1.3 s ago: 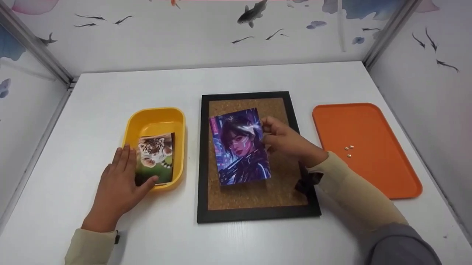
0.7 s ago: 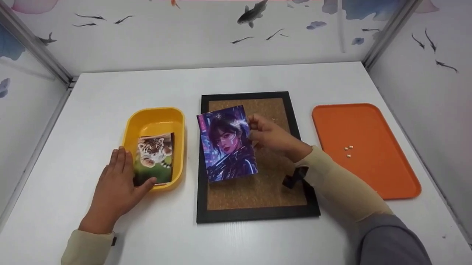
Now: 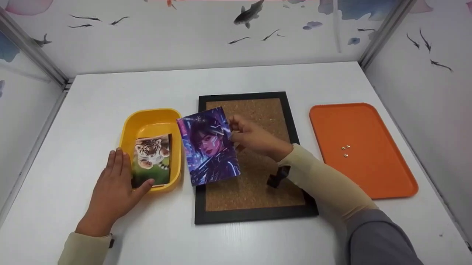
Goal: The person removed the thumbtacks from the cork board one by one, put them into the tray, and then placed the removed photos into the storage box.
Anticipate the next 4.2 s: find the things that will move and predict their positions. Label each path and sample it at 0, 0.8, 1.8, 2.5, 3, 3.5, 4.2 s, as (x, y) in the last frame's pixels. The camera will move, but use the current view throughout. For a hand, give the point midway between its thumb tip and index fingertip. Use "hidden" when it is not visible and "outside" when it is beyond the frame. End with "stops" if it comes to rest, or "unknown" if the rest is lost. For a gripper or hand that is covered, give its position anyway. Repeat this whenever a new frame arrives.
purple cyberpunk portrait photo: (209, 146) (196, 145) (177, 142) (166, 138) (161, 134) (149, 143) (146, 145)
right hand: (228, 132) (217, 131) (200, 129) (189, 123) (182, 123) (166, 132) (163, 135)

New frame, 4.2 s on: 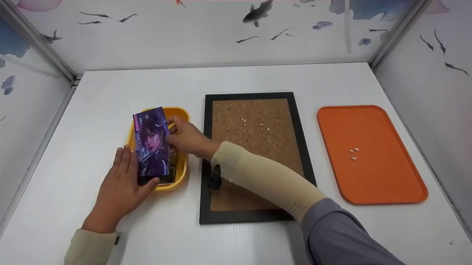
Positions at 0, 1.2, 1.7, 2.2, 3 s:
purple cyberpunk portrait photo: (152, 143) (153, 149) (155, 150) (159, 151) (162, 155)
right hand: (169, 133) (168, 136) (173, 139) (178, 140) (192, 137)

